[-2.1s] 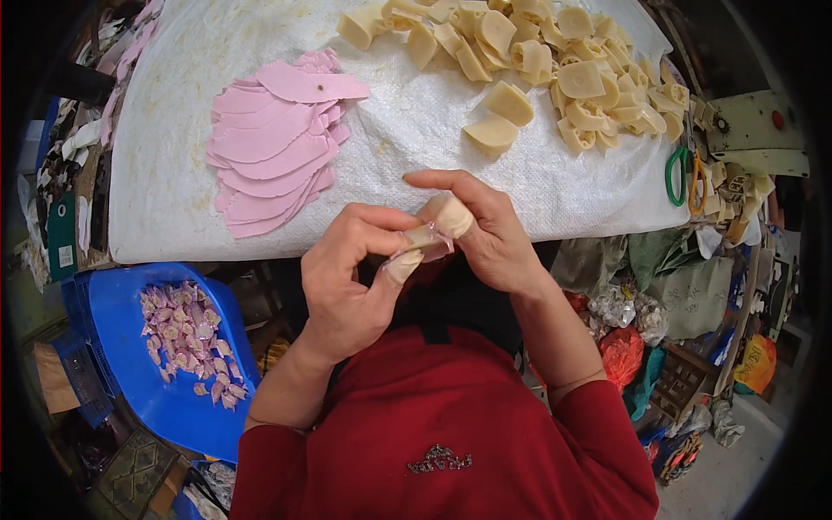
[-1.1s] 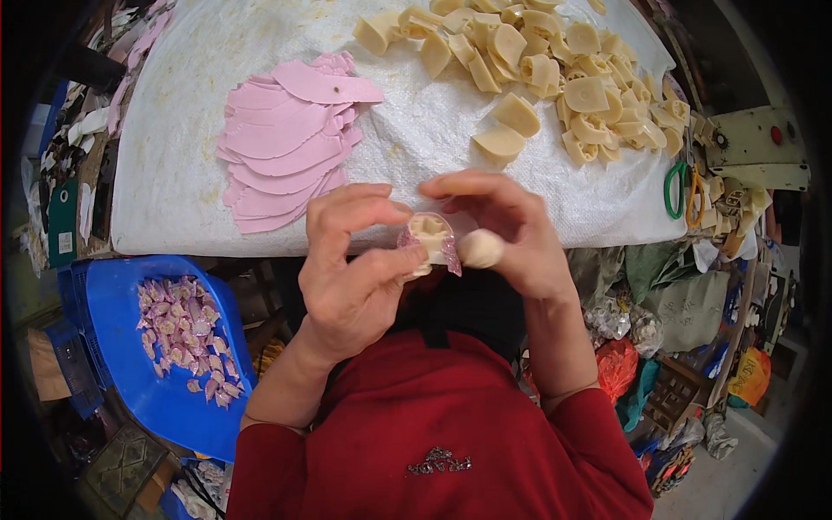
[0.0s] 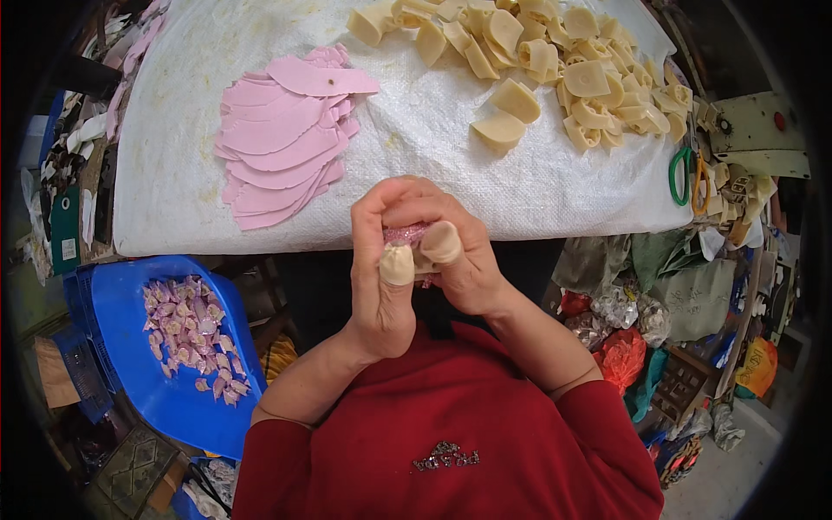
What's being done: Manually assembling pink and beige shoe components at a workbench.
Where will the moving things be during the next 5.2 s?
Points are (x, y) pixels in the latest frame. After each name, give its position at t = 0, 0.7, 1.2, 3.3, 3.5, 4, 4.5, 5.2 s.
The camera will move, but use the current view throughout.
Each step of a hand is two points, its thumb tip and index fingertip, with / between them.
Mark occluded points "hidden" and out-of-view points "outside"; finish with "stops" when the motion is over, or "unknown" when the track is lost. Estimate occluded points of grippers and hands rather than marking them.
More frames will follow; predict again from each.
beige heel block wrapped in pink glitter fabric: (413, 251) (387, 216) (414, 234) hidden hidden hidden hidden hidden
pink fabric strip with a dark spot: (320, 78) (320, 78) (320, 78) (319, 93) (350, 165) (385, 181) (377, 182) (355, 172)
left hand: (397, 250)/(394, 174) (401, 250)/(363, 157) (409, 256)/(402, 203) (258, 264)/(257, 239) (357, 200)/(402, 178) (388, 199)/(411, 194) (377, 199)/(410, 198) (345, 181)/(381, 162)
right hand: (418, 239)/(388, 231) (415, 234)/(421, 156) (456, 188)/(419, 196) (417, 106)/(391, 78) (436, 171)/(420, 144) (426, 198)/(442, 189) (429, 197)/(436, 185) (458, 212)/(460, 188)

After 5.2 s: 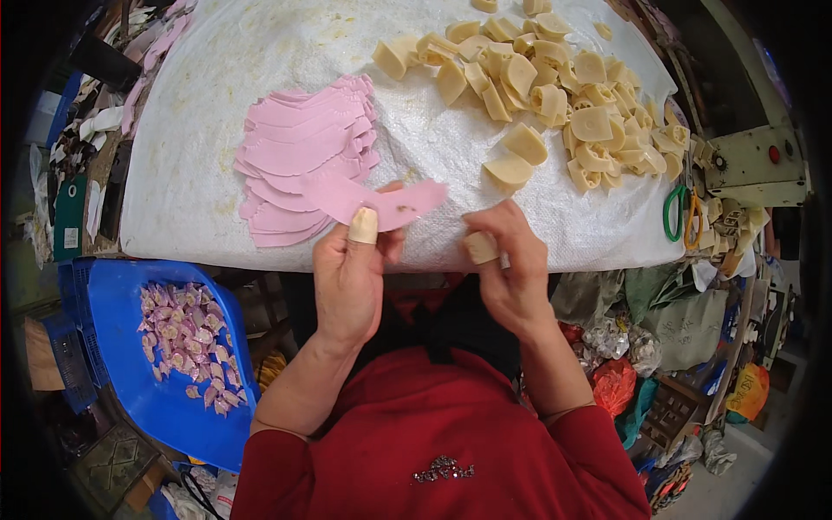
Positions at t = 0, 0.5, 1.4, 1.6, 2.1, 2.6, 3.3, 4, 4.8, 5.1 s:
pink fabric strip with a dark spot: (374, 204) (379, 210) (388, 230) (392, 228) (393, 227) (415, 222) (418, 277) (441, 252) (455, 289) (461, 273)
beige plastic heel block: (507, 173) (504, 200) (430, 262) (428, 254) (417, 239) (423, 232) (437, 284) (443, 274) (449, 293) (450, 267)
left hand: (363, 210)/(396, 194) (353, 210)/(386, 185) (382, 246)/(424, 219) (383, 248)/(423, 218) (367, 243)/(384, 222) (406, 254)/(409, 228) (432, 273)/(420, 272) (434, 291)/(429, 290) (437, 295)/(426, 306) (439, 280)/(428, 272)
right hand: (465, 246)/(468, 223) (528, 203)/(525, 169) (445, 261)/(453, 245) (436, 258)/(443, 239) (439, 254)/(436, 236) (441, 252)/(435, 243) (441, 288)/(430, 271) (498, 257)/(463, 244) (458, 313)/(441, 251) (449, 252)/(435, 219)

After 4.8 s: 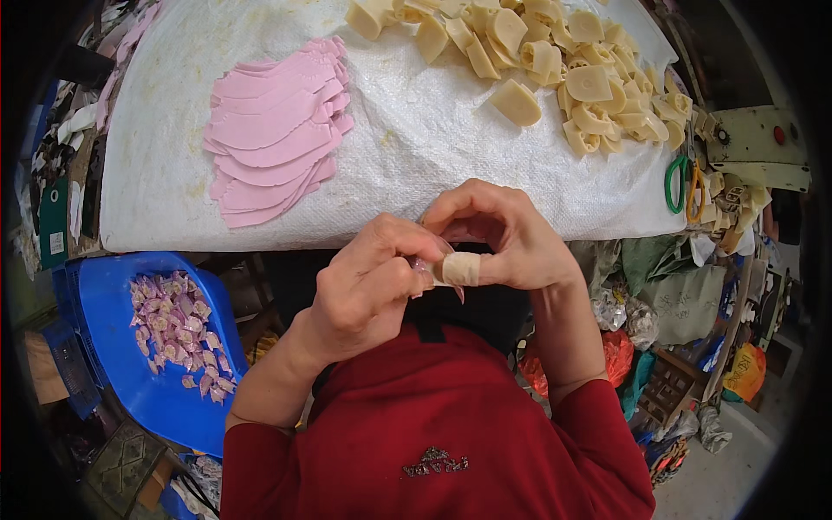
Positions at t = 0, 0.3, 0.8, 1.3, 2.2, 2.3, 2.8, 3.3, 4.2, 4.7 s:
pink fabric strip with a dark spot: (439, 264) (446, 247) (433, 247) (439, 240) (416, 240) (409, 255) (404, 221) (388, 215) (430, 218) (427, 208)
beige plastic heel block: (434, 268) (434, 239) (425, 229) (430, 237) (426, 267) (430, 274) (411, 243) (402, 225) (424, 244) (415, 236)
left hand: (422, 270)/(410, 283) (423, 254)/(411, 245) (425, 234)/(412, 226) (426, 247)/(413, 239) (396, 260)/(413, 175) (386, 270)/(406, 177) (390, 231)/(390, 172) (396, 284)/(375, 155) (434, 257)/(410, 214) (434, 233)/(395, 211)
right hand: (446, 290)/(425, 221) (434, 222)/(418, 186) (439, 227)/(437, 211) (463, 257)/(457, 209) (437, 222)/(406, 206) (418, 237)/(394, 240) (432, 245)/(395, 198) (415, 236)/(430, 178) (438, 207)/(422, 208) (445, 197)/(410, 189)

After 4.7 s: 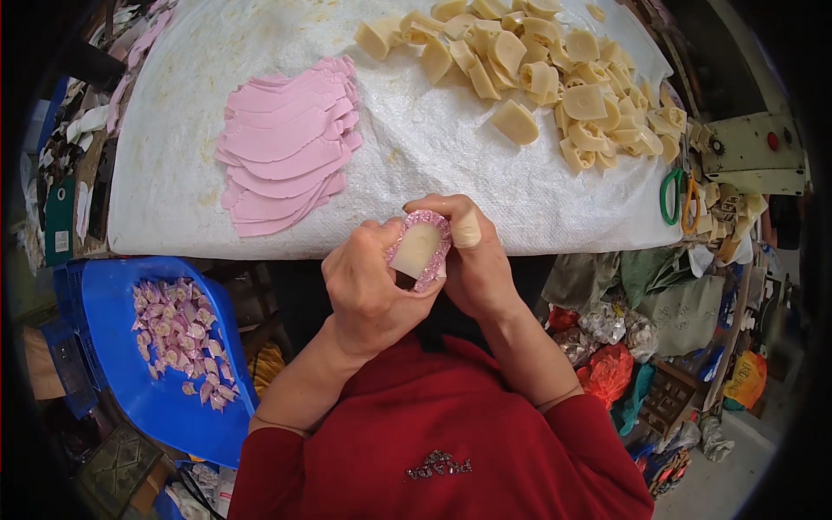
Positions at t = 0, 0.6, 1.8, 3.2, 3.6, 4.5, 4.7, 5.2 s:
pink fabric strip with a dark spot: (430, 222) (246, 243) hidden hidden hidden hidden hidden hidden
beige plastic heel block: (419, 248) (246, 258) hidden hidden hidden hidden hidden hidden
pink fabric strip: (283, 140) (283, 140) (352, 201) (360, 210) (371, 208) (404, 236) (411, 232) (386, 194)
beige plastic heel block: (515, 122) (515, 122) (515, 122) (405, 232) (402, 224) (425, 255) (418, 269) (367, 223)
left hand: (436, 246)/(400, 225) (266, 255)/(226, 244) (336, 209)/(371, 198) (356, 233)/(401, 197) (328, 229)/(351, 201) (404, 243)/(399, 238) (407, 243)/(391, 252) (356, 246)/(353, 246)
right hand: (447, 212)/(414, 204) (377, 202)/(356, 169) (388, 226)/(374, 215) (416, 231)/(417, 212) (418, 232)/(417, 210) (424, 258)/(413, 236) (430, 270)/(403, 255) (423, 257)/(435, 227)

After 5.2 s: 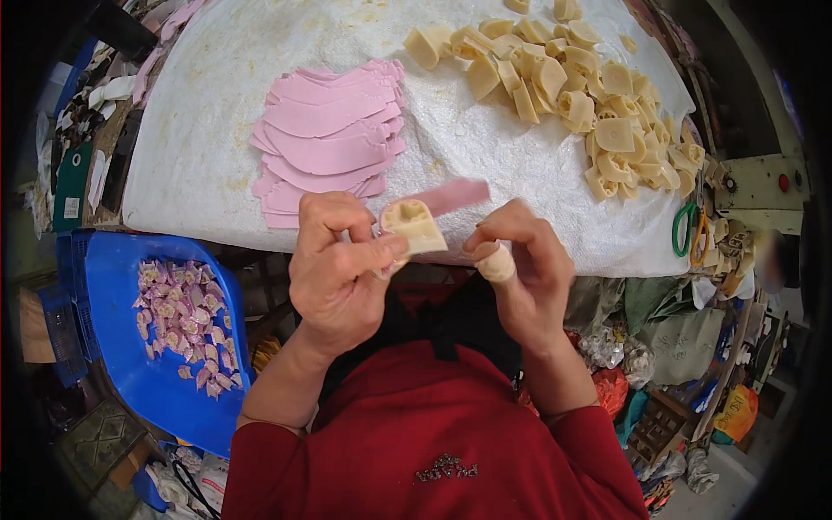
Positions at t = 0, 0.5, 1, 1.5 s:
pink fabric strip: (435, 201) (470, 234) (475, 275) (454, 250)
beige plastic heel block: (413, 227) (465, 252) (458, 275) (448, 241)
left hand: (396, 249)/(399, 248) (440, 269)/(448, 270) (450, 279)/(436, 281) (453, 255)/(439, 244)
right hand: (461, 266)/(475, 238) (505, 246)/(475, 237) (481, 259)/(461, 226) (476, 227)/(456, 195)

